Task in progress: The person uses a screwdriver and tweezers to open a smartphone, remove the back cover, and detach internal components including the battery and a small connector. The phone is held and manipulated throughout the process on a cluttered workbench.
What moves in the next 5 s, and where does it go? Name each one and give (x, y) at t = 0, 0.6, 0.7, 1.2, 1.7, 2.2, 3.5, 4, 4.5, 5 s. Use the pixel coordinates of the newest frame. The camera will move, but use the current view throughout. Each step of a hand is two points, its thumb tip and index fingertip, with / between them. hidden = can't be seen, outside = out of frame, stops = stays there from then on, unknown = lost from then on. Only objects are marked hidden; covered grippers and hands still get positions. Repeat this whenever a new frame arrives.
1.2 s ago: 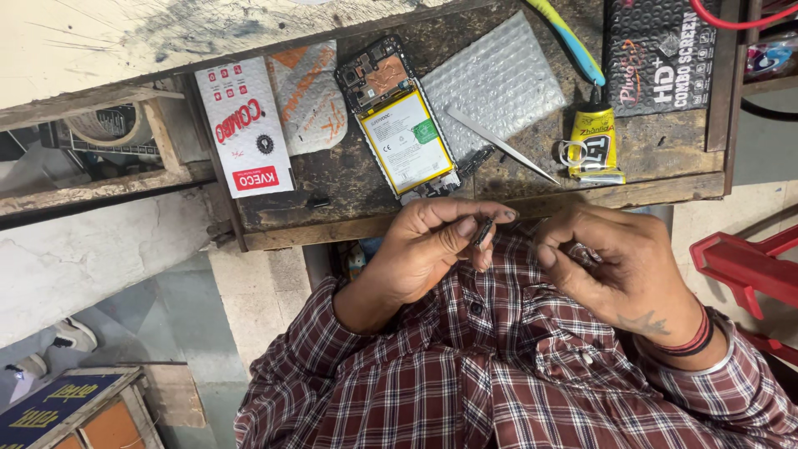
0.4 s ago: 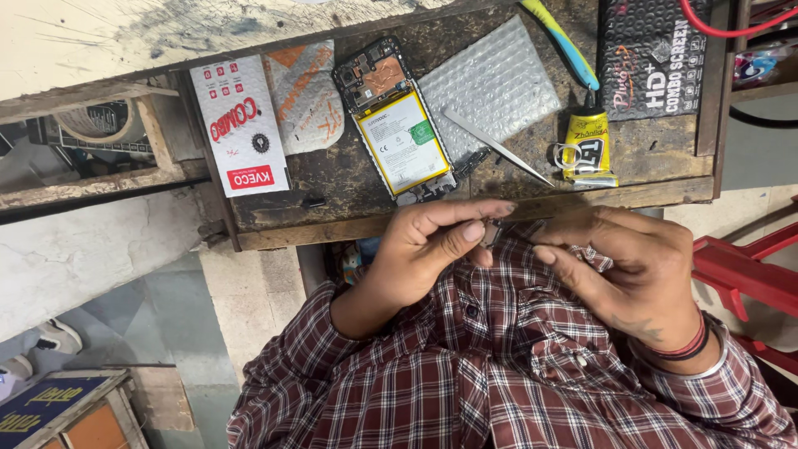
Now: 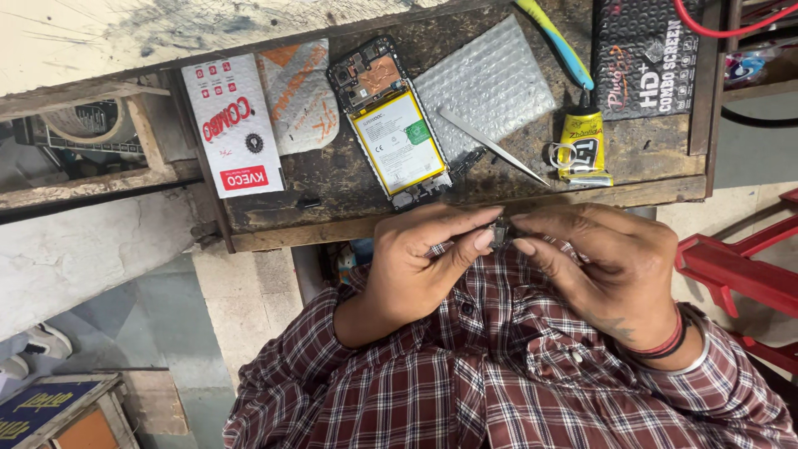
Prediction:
small black and silver phone component: (499, 233) (496, 236) (496, 235) (497, 234) (495, 233) (495, 231) (492, 218) (491, 223) (482, 218) (477, 207)
left hand: (487, 236)/(495, 208) (491, 238)/(498, 210) (489, 235)/(496, 209) (488, 232)/(495, 209) (488, 231)/(495, 208) (489, 231)/(494, 207) (487, 221)/(488, 197) (489, 223)/(490, 197) (480, 221)/(483, 197) (469, 217)/(472, 189)
right hand: (523, 240)/(528, 218) (524, 228)/(522, 216) (523, 227)/(523, 214) (519, 223)/(520, 213) (516, 221)/(519, 211) (516, 222)/(520, 210) (508, 218)/(514, 204) (507, 218)/(521, 207) (535, 212)/(546, 212) (599, 106)/(608, 89)

